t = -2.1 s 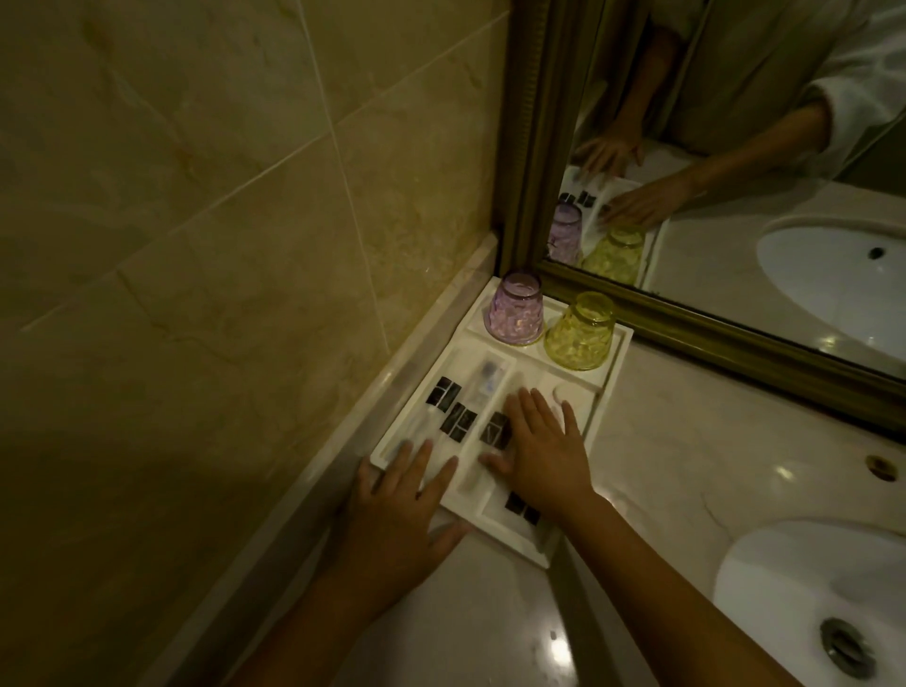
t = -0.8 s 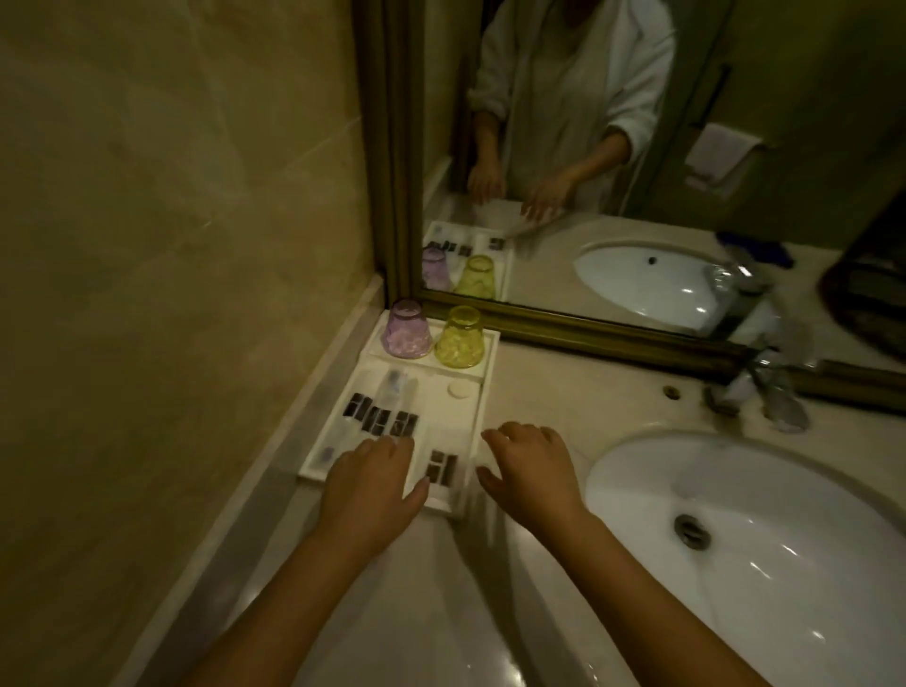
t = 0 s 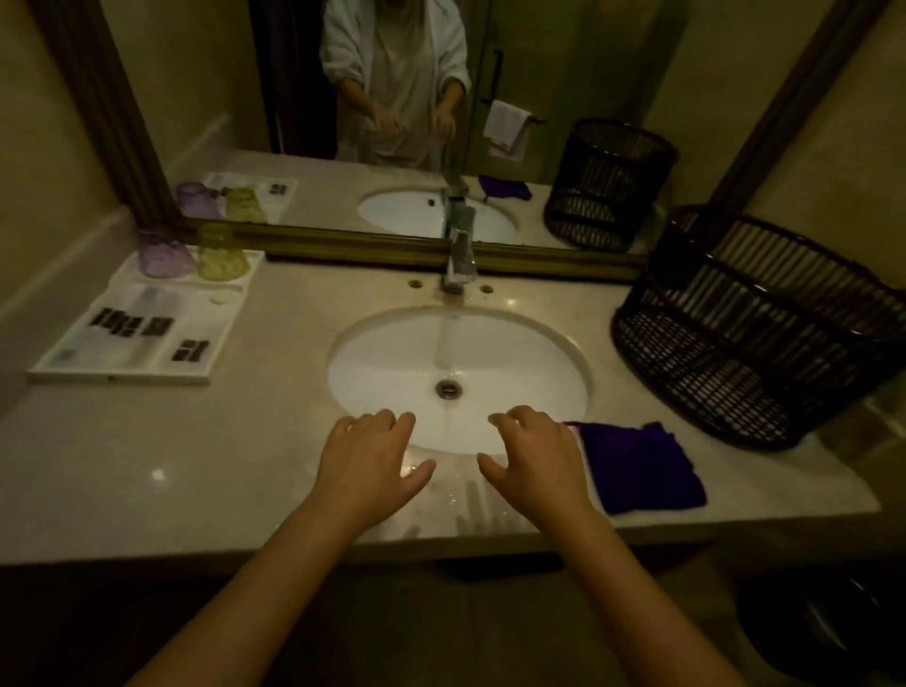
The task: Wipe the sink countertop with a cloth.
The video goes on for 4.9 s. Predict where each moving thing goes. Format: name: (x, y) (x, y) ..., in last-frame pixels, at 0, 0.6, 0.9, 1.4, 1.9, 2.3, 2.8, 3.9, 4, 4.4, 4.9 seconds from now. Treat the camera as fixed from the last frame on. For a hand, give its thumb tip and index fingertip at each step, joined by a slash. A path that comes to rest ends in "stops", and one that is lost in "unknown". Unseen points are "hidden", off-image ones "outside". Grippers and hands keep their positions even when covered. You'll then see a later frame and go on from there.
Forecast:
purple cloth: (637, 466) (637, 466) (640, 461) (630, 465) (615, 457) (560, 449) (534, 482) (541, 482) (540, 481) (429, 494) (406, 541)
left hand: (437, 452)/(413, 417) (624, 458)/(611, 424) (641, 468)/(636, 428) (629, 477)/(624, 451) (612, 460)/(607, 441) (557, 453)/(550, 430) (533, 503)/(521, 464) (263, 446)/(257, 408) (257, 448)/(253, 413) stops
right hand: (475, 449)/(489, 410) (664, 458)/(669, 423) (661, 466)/(655, 425) (651, 477)/(640, 448) (636, 461)/(628, 450) (585, 433)/(574, 427) (569, 482)/(548, 464) (513, 449)/(554, 431) (513, 447)/(563, 433) (391, 473)/(426, 433) (396, 565)/(380, 511)

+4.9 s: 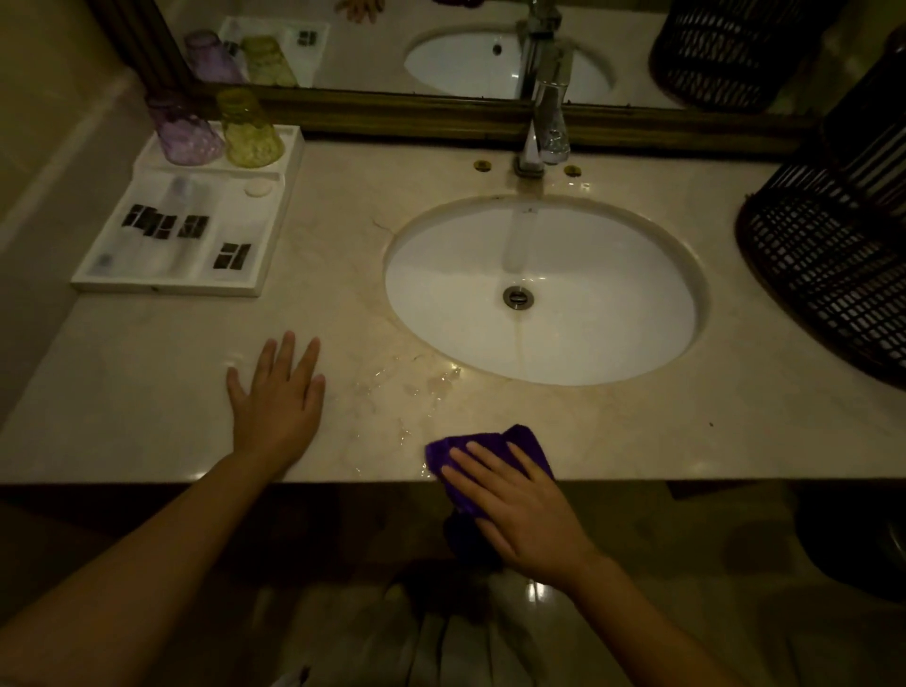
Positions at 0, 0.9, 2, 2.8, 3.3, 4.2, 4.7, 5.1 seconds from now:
purple cloth: (488, 482) (394, 439) (356, 390) (339, 416) (351, 456) (430, 542) (690, 647) (862, 629)
left hand: (316, 375)/(310, 339) (266, 391)/(249, 347) (237, 380)/(221, 334) (334, 435)/(324, 375) (326, 485)/(338, 430) (395, 562)/(419, 514) (642, 634)/(660, 590) (813, 597)/(830, 572)
right hand: (479, 508)/(460, 451) (356, 445)/(339, 389) (318, 380)/(304, 333) (361, 432)/(335, 387) (398, 497)/(365, 453) (478, 559)/(461, 517) (731, 655)/(709, 603) outside/(894, 588)

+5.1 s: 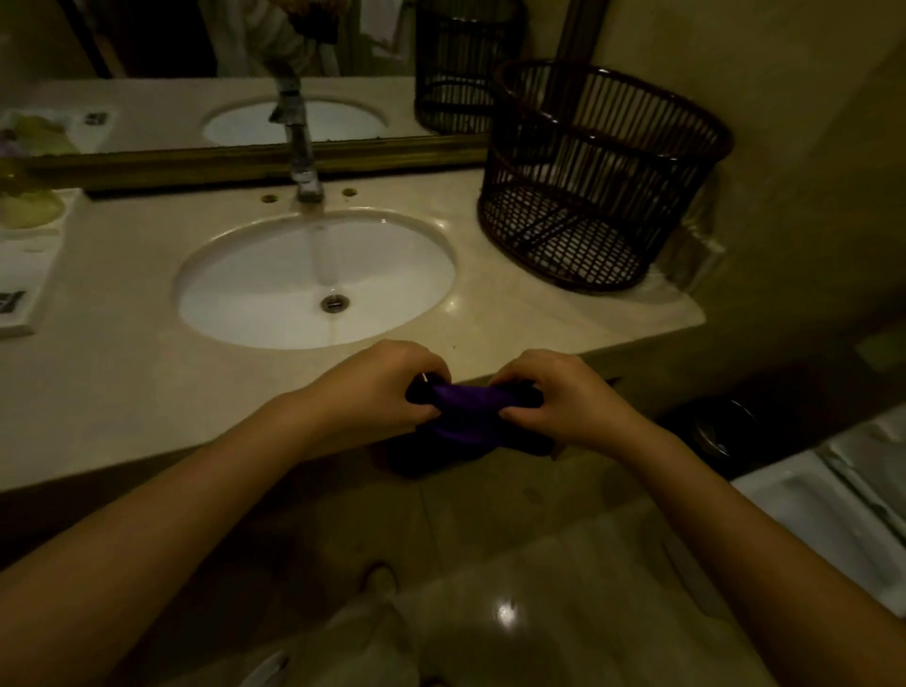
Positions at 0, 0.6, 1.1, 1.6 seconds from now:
purple cloth: (473, 419) (520, 280) (524, 278) (517, 305)
left hand: (437, 407)/(450, 390) (494, 266)/(503, 257) (499, 265)/(505, 258) (493, 290)/(499, 286)
right hand: (500, 410)/(488, 387) (539, 271)/(534, 259) (541, 271)/(536, 263) (534, 302)/(528, 292)

